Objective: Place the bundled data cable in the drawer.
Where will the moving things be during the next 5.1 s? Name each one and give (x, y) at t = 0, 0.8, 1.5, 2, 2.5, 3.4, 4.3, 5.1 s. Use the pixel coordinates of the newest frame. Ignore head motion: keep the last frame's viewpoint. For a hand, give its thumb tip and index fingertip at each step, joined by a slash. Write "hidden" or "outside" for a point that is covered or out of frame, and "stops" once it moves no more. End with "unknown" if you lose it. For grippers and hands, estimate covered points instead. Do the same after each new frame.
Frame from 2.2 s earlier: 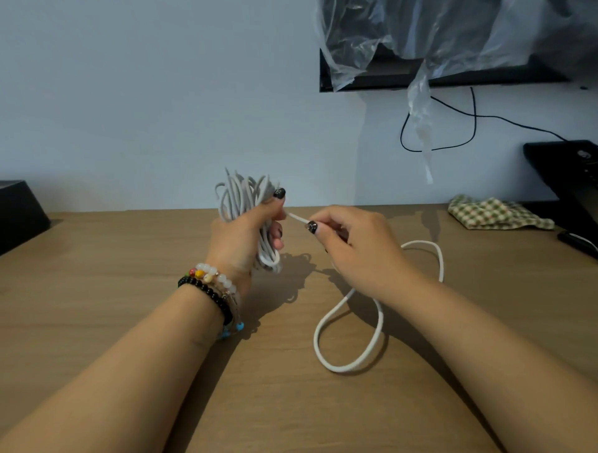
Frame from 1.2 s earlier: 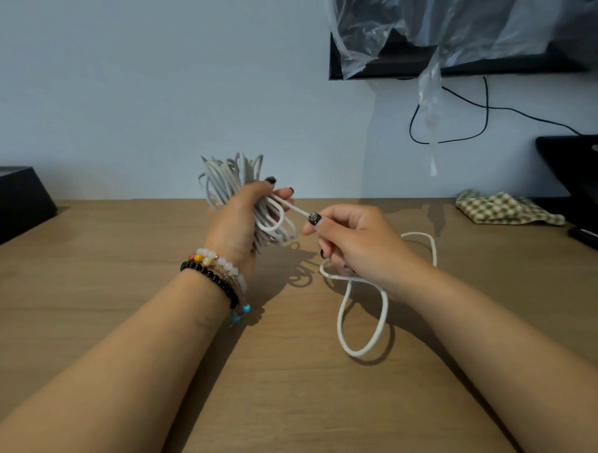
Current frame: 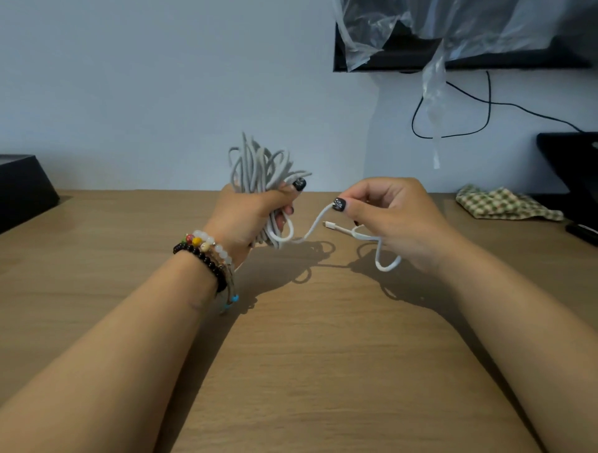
white data cable: (264, 191) (293, 209) (275, 199) (274, 195) (259, 189) (293, 207) (247, 179) (280, 197)
left hand: (297, 189)/(293, 196) (318, 222)/(319, 218) (306, 204)/(315, 196) (308, 205)/(312, 199) (288, 188)/(285, 190) (319, 211)/(318, 202) (277, 164)/(273, 176) (310, 195)/(322, 201)
right hand: (334, 204)/(334, 209) (339, 205)/(333, 201) (344, 206)/(329, 196) (344, 191)/(336, 189) (389, 142)/(357, 171) (326, 215)/(323, 243) (332, 210)/(338, 230) (327, 213)/(330, 224)

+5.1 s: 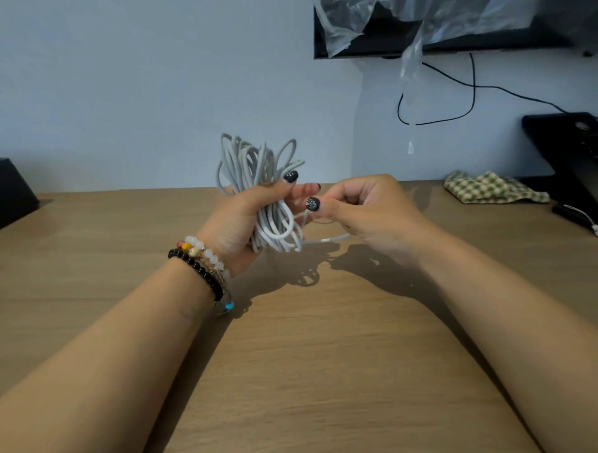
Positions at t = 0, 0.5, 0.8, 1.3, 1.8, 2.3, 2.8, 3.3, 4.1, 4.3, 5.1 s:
white data cable: (263, 190) (261, 189) (271, 200) (283, 205) (235, 173) (262, 187) (263, 188) (240, 173) (236, 172) (254, 181) (291, 211)
left hand: (294, 186)/(307, 192) (286, 186)/(284, 188) (303, 200)/(302, 207) (317, 220)/(323, 215) (266, 165)/(276, 158) (299, 195)/(316, 173) (298, 195)/(318, 181) (267, 160)/(276, 169) (265, 159)/(257, 164) (288, 171)/(279, 175) (322, 227)/(314, 216)
right hand: (312, 203)/(316, 215) (331, 201)/(330, 205) (340, 183)/(343, 191) (331, 176)/(334, 186) (337, 173)/(330, 184) (313, 189)/(303, 193) (308, 191)/(305, 204) (314, 193)/(306, 207) (298, 250)/(296, 263) (311, 204)/(297, 228) (332, 186)/(330, 176)

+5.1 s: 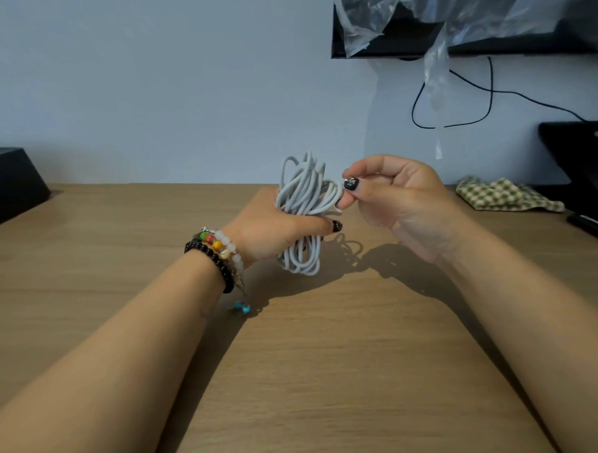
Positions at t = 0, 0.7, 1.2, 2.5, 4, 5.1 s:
white data cable: (305, 211) (263, 183) (291, 200) (200, 146) (272, 190) (292, 206)
green velcro cable tie: hidden hidden hidden (208, 280) (380, 231) (358, 230)
left hand: (335, 228)/(327, 218) (288, 175)/(285, 183) (324, 221)/(324, 203) (220, 128)/(209, 137) (302, 185)/(299, 188) (324, 197)/(328, 196)
right hand: (347, 188)/(346, 178) (337, 195)/(332, 192) (328, 215)/(334, 205) (247, 263)/(242, 251) (344, 201)/(339, 186) (349, 195)/(332, 183)

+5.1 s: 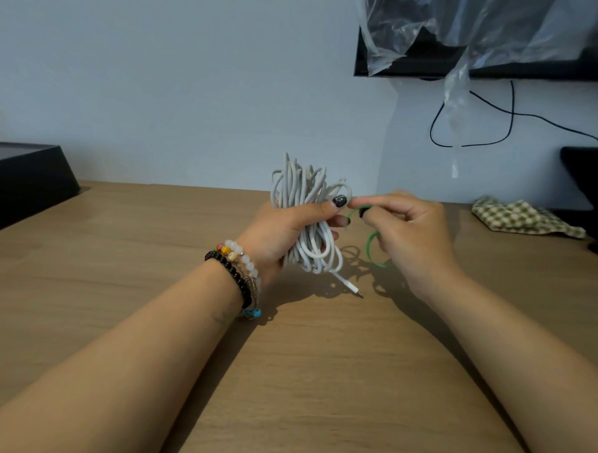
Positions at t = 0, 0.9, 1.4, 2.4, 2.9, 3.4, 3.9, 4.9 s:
white data cable: (307, 215) (302, 207) (301, 203) (317, 217) (312, 207) (311, 212) (314, 213) (335, 199)
green velcro cable tie: (371, 243) (374, 214) (357, 217) (371, 253) (369, 230) (348, 229) (362, 219) hidden
left hand: (340, 208)/(343, 207) (333, 213)/(328, 204) (328, 192)/(329, 205) (345, 229)/(350, 227) (331, 217)/(359, 214) (331, 232)/(356, 227) (339, 223)/(351, 219) (362, 218)/(366, 193)
right hand: (364, 208)/(348, 195) (352, 215)/(357, 223) (359, 211)/(351, 211) (340, 216)/(341, 213) (355, 216)/(359, 215) (350, 222)/(356, 233) (356, 226)/(352, 212) (305, 265)/(297, 224)

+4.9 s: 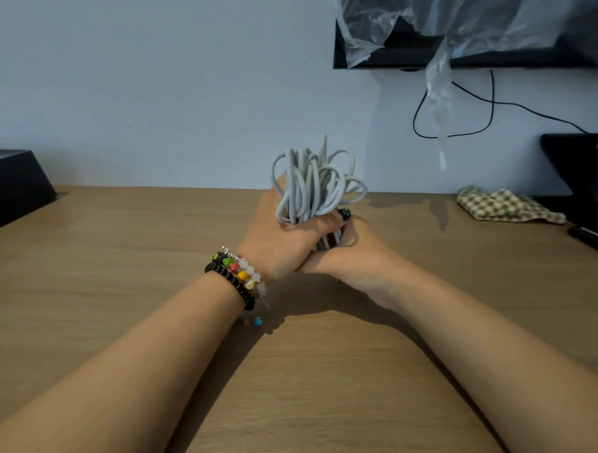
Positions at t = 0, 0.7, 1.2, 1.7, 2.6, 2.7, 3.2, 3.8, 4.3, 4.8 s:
white data cable: (317, 196) (315, 194) (314, 191) (352, 177) (358, 177) (363, 176) (341, 193) (349, 195) stops
green velcro cable tie: hidden hidden hidden (368, 191) (318, 195) (322, 201) (296, 225) (369, 200) (367, 203) (364, 204)
left hand: (345, 214)/(347, 189) (343, 205)/(349, 180) (341, 199)/(347, 181) (339, 202)/(346, 194) (292, 208)/(318, 209) (301, 225)/(329, 216) (292, 229)/(321, 230) (316, 215)/(333, 228) (326, 225)/(320, 249) (325, 217)/(323, 236)
right hand: (290, 264)/(279, 223) (288, 245)/(294, 215) (298, 231)/(307, 189) (328, 211)/(337, 189) (329, 222)/(333, 210) (334, 220)/(341, 205) (321, 235)/(327, 213) (337, 231)/(345, 213) (341, 230)/(346, 216) (336, 232)/(345, 216)

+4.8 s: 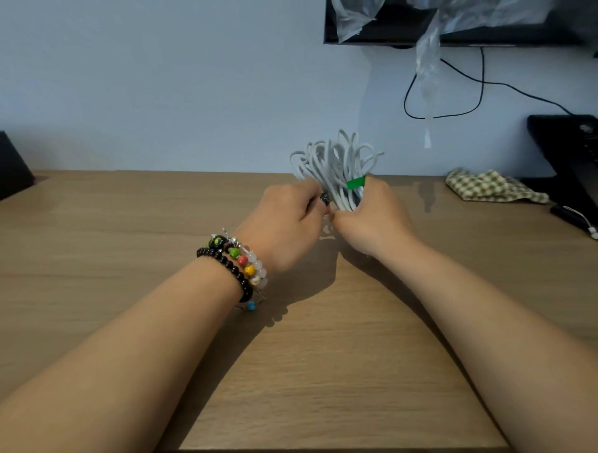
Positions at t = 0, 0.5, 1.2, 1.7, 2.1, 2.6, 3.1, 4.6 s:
white data cable: (339, 175) (320, 176) (313, 156) (324, 155) (326, 155) (321, 154) (323, 159) (337, 144)
green velcro cable tie: (356, 183) (344, 188) (329, 168) (338, 164) (341, 163) (334, 161) (336, 163) (349, 147)
left hand: (318, 196)/(315, 215) (329, 190)/(329, 221) (314, 178)/(314, 197) (307, 191)/(331, 192) (309, 194)/(329, 194) (316, 189)/(341, 174) (320, 188)/(348, 184) (320, 191)/(338, 178)
right hand: (328, 212)/(337, 196) (341, 215)/(345, 179) (330, 171)/(325, 141) (339, 167)/(348, 133) (339, 171)/(346, 135) (337, 168)/(339, 144) (340, 167)/(344, 149) (351, 157)/(365, 121)

